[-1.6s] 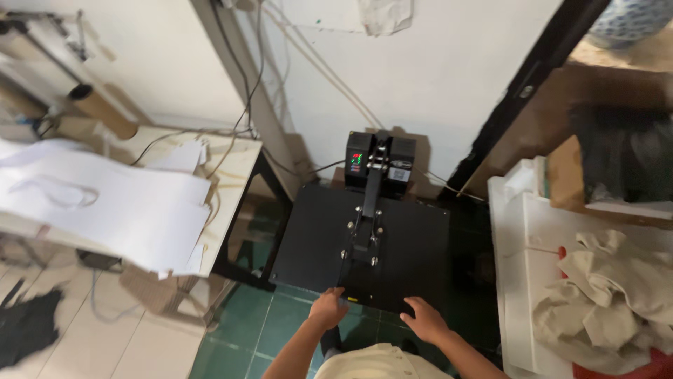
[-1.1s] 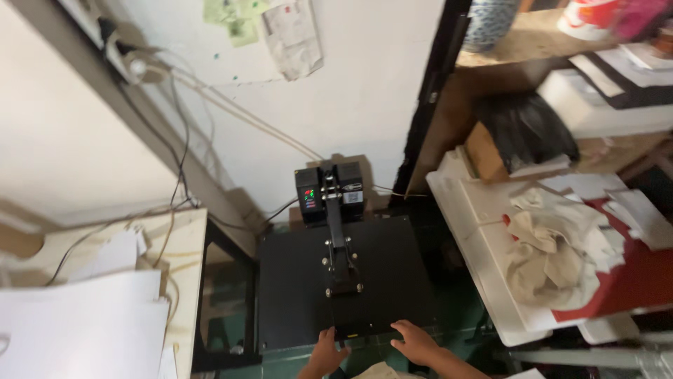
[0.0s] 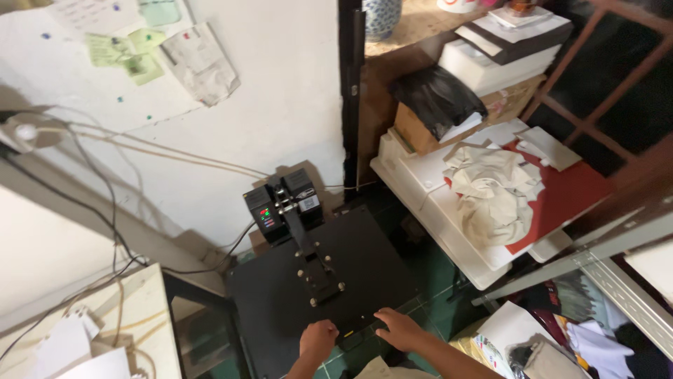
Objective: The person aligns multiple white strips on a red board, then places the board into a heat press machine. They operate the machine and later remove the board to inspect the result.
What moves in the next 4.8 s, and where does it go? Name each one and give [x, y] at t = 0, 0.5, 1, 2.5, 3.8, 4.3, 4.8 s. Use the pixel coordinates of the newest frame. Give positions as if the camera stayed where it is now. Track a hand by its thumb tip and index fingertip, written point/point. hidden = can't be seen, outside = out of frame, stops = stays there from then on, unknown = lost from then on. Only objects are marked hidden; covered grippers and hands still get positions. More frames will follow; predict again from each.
left hand: [338, 330]/[334, 328] [331, 336]/[327, 346] outside outside [356, 360]/[352, 349] [370, 372]/[363, 361] [368, 375]/[363, 370]
right hand: [375, 329]/[372, 310] [377, 318]/[374, 299] [357, 371]/[343, 351] outside [392, 361]/[393, 340] [402, 370]/[398, 350] [398, 364]/[392, 345]

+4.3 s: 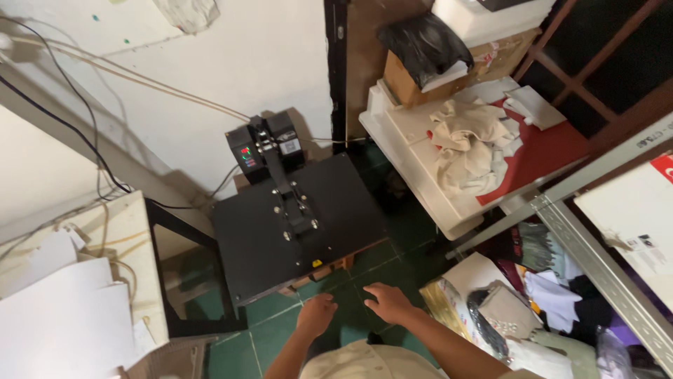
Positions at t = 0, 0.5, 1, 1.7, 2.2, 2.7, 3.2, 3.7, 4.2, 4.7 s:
black heat press lid with lever handle: [298, 221] [298, 221] [298, 221] [298, 221] [297, 226] [301, 229] [294, 219] [290, 211] [286, 197] [286, 198]
left hand: [336, 304]/[331, 295] [334, 307]/[330, 303] [323, 290]/[317, 281] [317, 289]/[312, 282] [336, 269]/[327, 258] [339, 272]/[331, 271] [326, 251]/[314, 240] [296, 180]/[284, 162] [276, 131]/[256, 93] [332, 299]/[324, 284]
right hand: [364, 302]/[364, 286] [361, 297]/[359, 282] [348, 277]/[344, 263] [342, 280]/[337, 267] [321, 236]/[322, 249] [321, 232]/[321, 255] [316, 218]/[310, 239] [303, 182]/[300, 167] [314, 178]/[311, 161] [341, 291]/[338, 276]

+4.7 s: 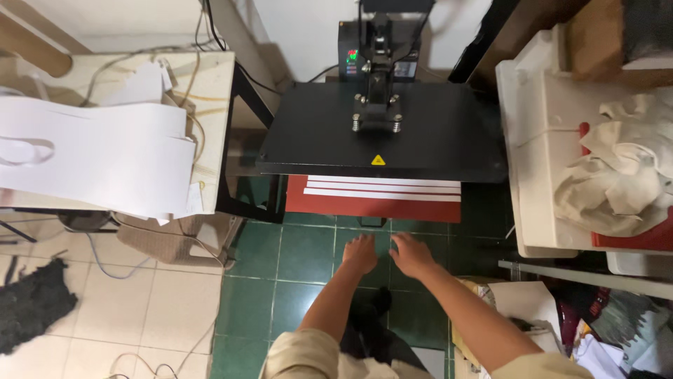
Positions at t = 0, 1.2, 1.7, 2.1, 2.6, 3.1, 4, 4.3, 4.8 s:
red board: [373, 196] [368, 233] [371, 237] [373, 247] stops
left hand: [374, 250]/[373, 231] [380, 313]/[375, 280] [378, 307]/[377, 290] [384, 344]/[377, 308] [305, 227]/[281, 215] [360, 243]/[357, 229] [214, 222]/[225, 216] [433, 335]/[441, 343] [151, 252]/[147, 241]
right hand: [387, 248]/[390, 232] [401, 347]/[406, 327] [398, 340]/[403, 323] [409, 331]/[419, 313] [475, 248]/[482, 242] [459, 278]/[486, 258] [524, 275]/[551, 275] [311, 291]/[313, 271] [602, 318]/[613, 295]

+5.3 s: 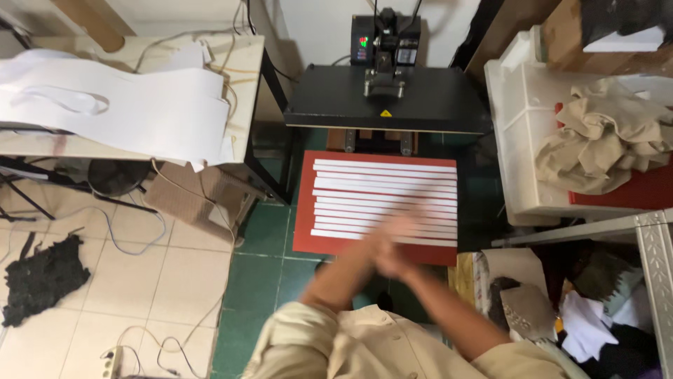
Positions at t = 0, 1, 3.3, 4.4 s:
left hand: [418, 220]/[425, 209] [249, 164]/[256, 166] [257, 197]/[240, 190] [313, 234]/[314, 233]
right hand: [376, 234]/[369, 226] [517, 174]/[510, 161] [553, 230]/[558, 222] [374, 245]/[381, 238]

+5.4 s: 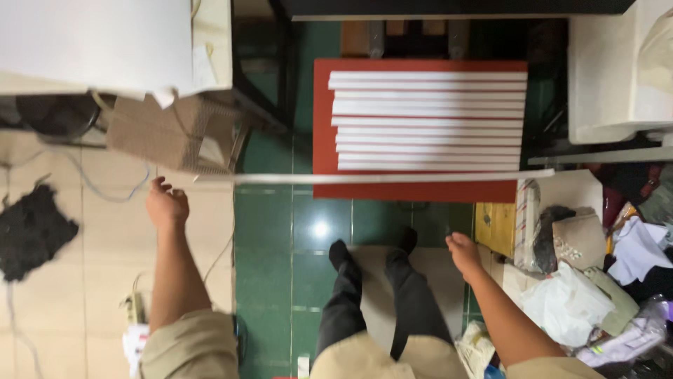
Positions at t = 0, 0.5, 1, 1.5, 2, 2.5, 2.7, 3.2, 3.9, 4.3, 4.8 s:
long white strip: [363, 178] [426, 177] [418, 176] [418, 177] [413, 177] [407, 180] [405, 181] [409, 176] [417, 181] [412, 180] [416, 184]
left hand: [186, 184]/[171, 171] [392, 212]/[371, 182] [371, 198]/[343, 174] [376, 198]/[349, 175] [324, 175]/[297, 176] [303, 174]/[296, 179] [305, 179]/[297, 183] [328, 160]/[321, 161] [320, 142]/[313, 144] [329, 144]/[329, 144] [330, 149]/[328, 145]
right hand: [441, 230]/[446, 226] [458, 209]/[472, 185] [470, 199]/[489, 173] [477, 189]/[497, 170] [496, 176]/[500, 177] [499, 185]/[501, 186] [499, 187]/[504, 189] [478, 160]/[481, 156] [402, 165]/[405, 157] [400, 170]/[402, 163] [432, 164]/[435, 154]

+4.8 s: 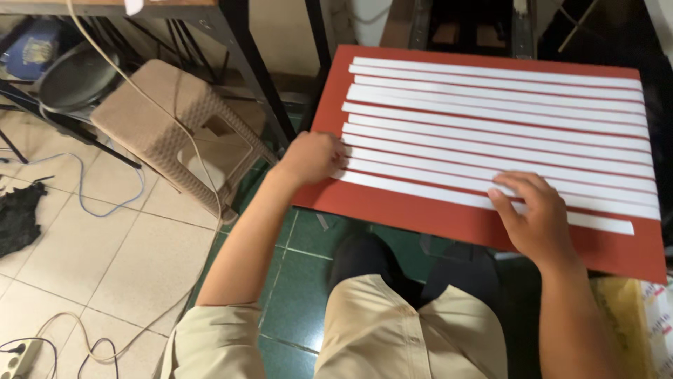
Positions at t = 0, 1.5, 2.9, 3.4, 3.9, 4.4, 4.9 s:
long white strip: [494, 187] [464, 186] [458, 188] [460, 189] [457, 188] [459, 189] [474, 190]
left hand: [340, 163]/[339, 160] [412, 209]/[424, 164] [389, 207]/[370, 158] [313, 189]/[310, 143] [335, 199]/[339, 158] [357, 208]/[357, 170] [332, 150]/[329, 146]
right hand: [491, 192]/[497, 180] [432, 214]/[441, 181] [568, 225]/[592, 215] [567, 240]/[597, 225] [565, 248]/[596, 222] [570, 246]/[598, 225] [611, 230]/[639, 214]

